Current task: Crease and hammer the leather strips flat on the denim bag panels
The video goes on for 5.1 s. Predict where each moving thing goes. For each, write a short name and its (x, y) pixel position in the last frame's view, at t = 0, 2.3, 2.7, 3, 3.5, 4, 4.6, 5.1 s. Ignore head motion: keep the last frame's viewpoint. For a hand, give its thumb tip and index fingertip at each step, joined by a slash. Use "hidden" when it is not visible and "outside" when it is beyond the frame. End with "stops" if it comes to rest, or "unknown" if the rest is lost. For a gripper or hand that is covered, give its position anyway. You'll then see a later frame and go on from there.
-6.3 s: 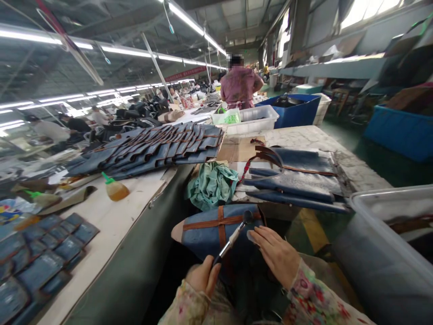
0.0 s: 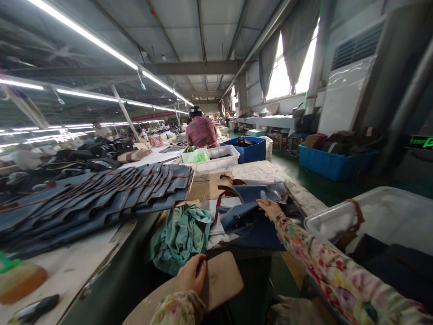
blue denim bag panel with brown leather strips: (250, 221) (147, 230) (142, 277) (195, 305) outside (192, 307) stops
left hand: (204, 263)/(207, 257) (21, 309)/(29, 296) outside outside (153, 301)/(157, 284) (214, 293)/(221, 271) (211, 299)/(221, 278) (213, 291)/(218, 279)
right hand: (258, 201)/(258, 201) (204, 195)/(210, 195) (163, 232)/(178, 232) (220, 243)/(228, 244) (230, 249)/(228, 249) (253, 299)/(241, 282) stops

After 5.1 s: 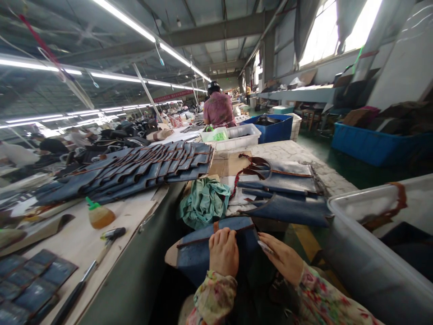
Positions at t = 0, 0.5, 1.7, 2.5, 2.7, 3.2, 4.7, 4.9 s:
blue denim bag panel with brown leather strips: (215, 246) (219, 248) (214, 249) (220, 261) (222, 261) (221, 260) (217, 264) (213, 265)
left hand: (232, 241)/(236, 234) (250, 239)/(254, 229) (225, 245)/(228, 239) (215, 257)/(214, 241) (214, 253)/(214, 242) (215, 250)/(218, 247) (201, 259)/(203, 244) (197, 259)/(199, 246)
right hand: (268, 251)/(257, 239) (263, 226)/(258, 221) (239, 247)/(229, 239) (229, 246)/(221, 241) (228, 245)/(222, 242) (224, 244)/(219, 243) (213, 245)/(205, 246) (207, 247)/(199, 248)

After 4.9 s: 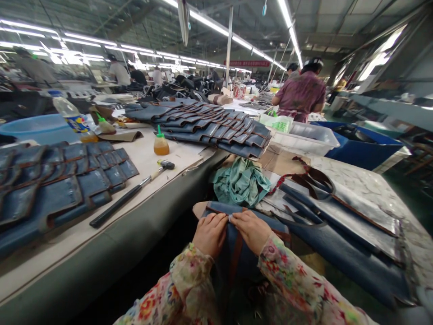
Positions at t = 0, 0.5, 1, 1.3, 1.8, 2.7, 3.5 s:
blue denim bag panel with brown leather strips: (237, 244) (233, 243) (239, 247) (244, 246) (248, 246) (247, 243) (248, 246)
left hand: (224, 228)/(229, 218) (206, 219)/(210, 211) (208, 220)/(212, 211) (232, 229)/(235, 220) (249, 235)/(255, 228) (275, 249)/(277, 237) (214, 214)/(215, 206)
right hand: (238, 225)/(228, 220) (217, 217)/(209, 213) (230, 222)/(221, 219) (253, 234)/(241, 228) (272, 243)/(260, 235) (289, 248)/(279, 236) (294, 253)/(287, 239)

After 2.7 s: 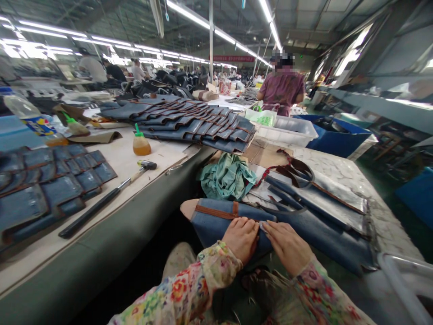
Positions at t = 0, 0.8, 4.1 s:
black-handled hammer: (112, 195) (112, 195) (221, 223)
left hand: (258, 237)/(260, 226) (198, 210)/(200, 202) (206, 253)/(204, 255)
right hand: (271, 234)/(262, 225) (276, 239)/(269, 227) (285, 239)/(277, 227)

